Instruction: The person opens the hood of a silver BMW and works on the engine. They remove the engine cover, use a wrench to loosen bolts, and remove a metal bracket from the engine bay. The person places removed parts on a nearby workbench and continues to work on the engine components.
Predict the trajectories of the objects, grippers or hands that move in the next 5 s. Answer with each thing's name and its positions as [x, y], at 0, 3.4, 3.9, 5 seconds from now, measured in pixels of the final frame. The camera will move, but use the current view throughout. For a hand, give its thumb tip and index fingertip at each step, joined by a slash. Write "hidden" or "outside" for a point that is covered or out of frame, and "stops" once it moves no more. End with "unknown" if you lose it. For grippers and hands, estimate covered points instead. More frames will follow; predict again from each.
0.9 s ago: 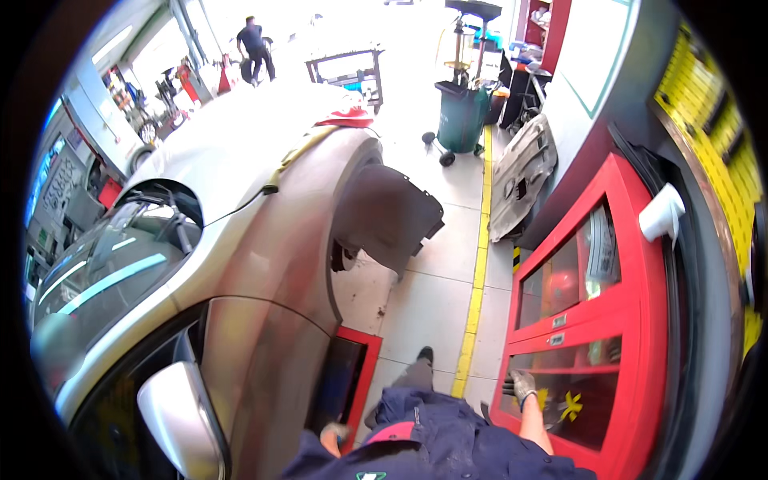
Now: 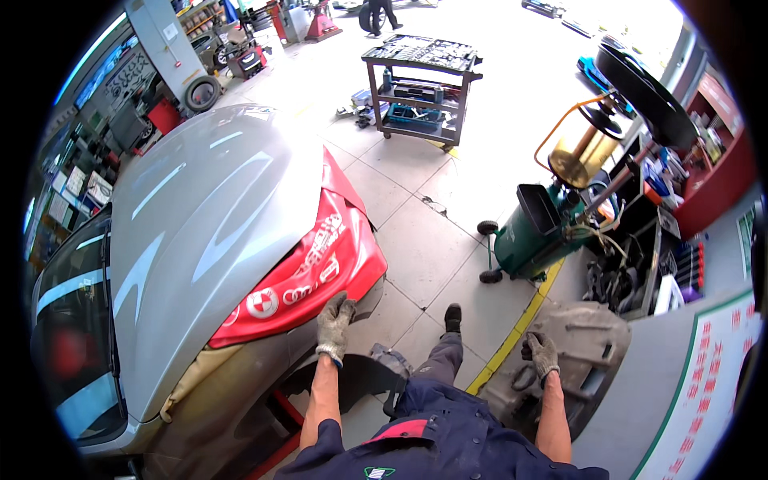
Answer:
silver car hood: [204, 228] [130, 89] [151, 82] [197, 30]
left hand: [349, 301]/[345, 294] [334, 124]/[333, 133] [324, 137]/[322, 146] [278, 91]/[277, 94]
right hand: [527, 336]/[524, 338] [204, 13]/[190, 23] [203, 21]/[188, 27] [345, 87]/[349, 93]

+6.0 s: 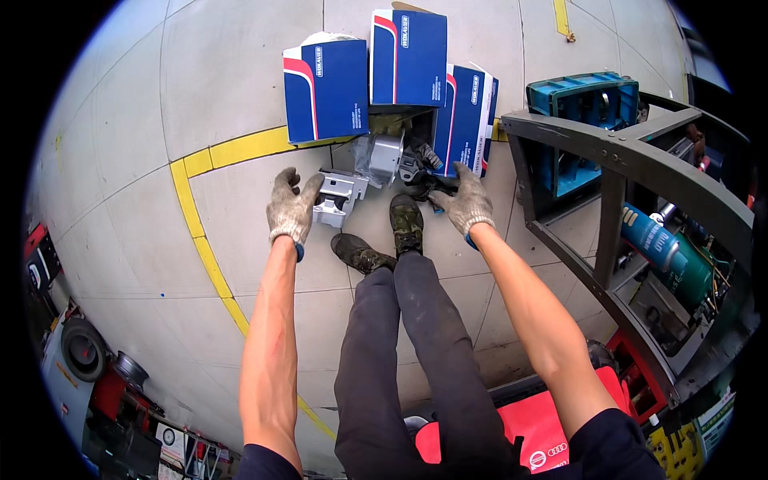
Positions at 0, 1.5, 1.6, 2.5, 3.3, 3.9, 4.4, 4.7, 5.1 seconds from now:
left hand: [319, 179]/[289, 174] [442, 253]/[397, 239] [482, 269]/[438, 252] [632, 338]/[631, 329] [608, 445]/[608, 441] outside outside outside outside
right hand: [437, 197]/[459, 167] [502, 437]/[497, 426] [500, 442]/[494, 432] outside/[524, 472] outside outside outside [519, 473]/[525, 466] outside/[524, 479]

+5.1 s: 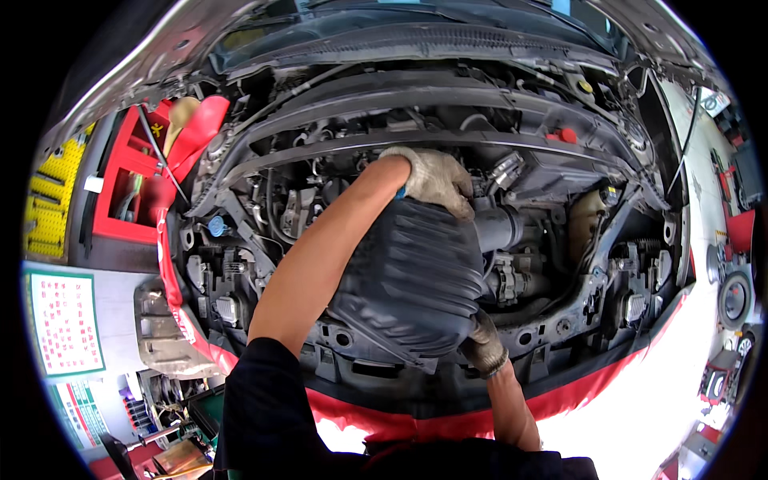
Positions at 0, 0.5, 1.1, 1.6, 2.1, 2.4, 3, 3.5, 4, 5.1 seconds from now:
black ribbed air filter housing cover: [410, 278] [431, 282] [470, 267] [473, 279] [482, 277] [482, 259] [529, 264] [465, 276] [443, 307] [443, 294]
left hand: [469, 219]/[460, 192] [389, 222]/[387, 224] [349, 197]/[333, 195] [355, 214]/[338, 204] [403, 255]/[416, 235] [385, 228]/[399, 213] [439, 304]/[461, 286] [480, 330]/[508, 332] [476, 352]/[486, 354] [324, 386]/[319, 385]
right hand: [470, 324]/[449, 296] [492, 322]/[483, 288] [522, 312]/[513, 279] [530, 309]/[518, 290] [541, 312]/[532, 293] [531, 303]/[526, 277] [598, 284]/[602, 256] [434, 215]/[429, 206] [413, 286]/[406, 262] [504, 410]/[505, 400]

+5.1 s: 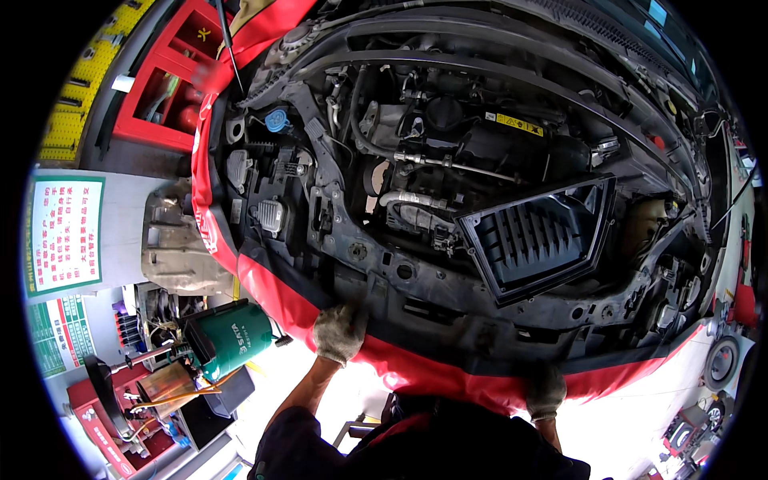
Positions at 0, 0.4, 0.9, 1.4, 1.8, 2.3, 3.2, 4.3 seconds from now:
left hand: [362, 313]/[356, 310] [357, 317]/[354, 318] [348, 306]/[340, 303] [342, 305]/[335, 301] [343, 302]/[333, 298] [346, 301]/[337, 296] [355, 307]/[348, 308] [368, 306]/[362, 305]

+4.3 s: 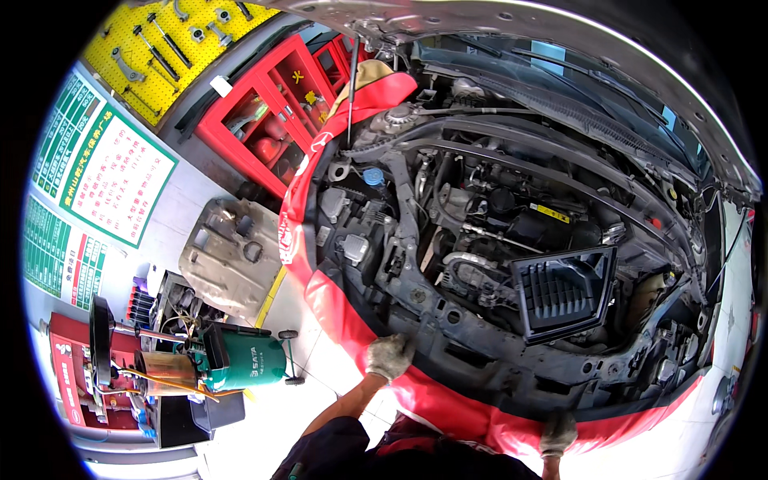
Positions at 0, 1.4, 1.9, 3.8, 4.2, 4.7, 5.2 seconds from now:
left hand: [413, 343]/[407, 343] [323, 154]/[327, 142] [338, 172]/[343, 152] [358, 158]/[358, 142] [390, 290]/[398, 275] outside/[426, 465] [372, 458]/[376, 446]
right hand: [553, 415]/[555, 413] [405, 361]/[416, 359] [422, 320]/[432, 318] [342, 326]/[350, 331] [331, 445]/[339, 447] outside outside

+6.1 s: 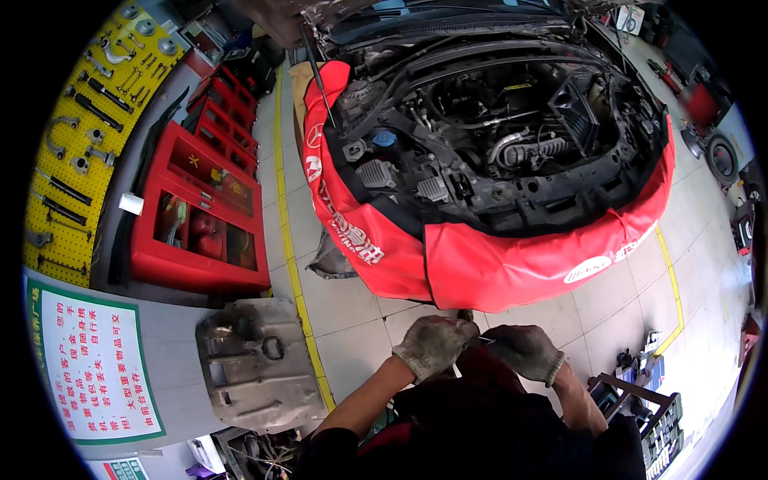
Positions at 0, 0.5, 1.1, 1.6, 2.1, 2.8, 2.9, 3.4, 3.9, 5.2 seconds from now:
small metal hex key: [486, 338] [420, 196] [390, 155] [358, 147] [355, 148] [352, 149] [355, 153] [354, 156] [354, 155] [353, 162]
left hand: [460, 344]/[464, 338] [320, 192]/[315, 184] [342, 159]/[341, 153] [335, 151]/[337, 136] [338, 154]/[337, 143] [337, 157]/[336, 154] stops
right hand: [495, 348]/[489, 336] [432, 205]/[431, 196] [407, 163]/[406, 155] [365, 152]/[364, 150] [362, 149]/[361, 149] [363, 152]/[358, 151] [364, 154]/[361, 155] [366, 159]/[364, 158] [362, 157]/[364, 161] [364, 166]/[365, 161]

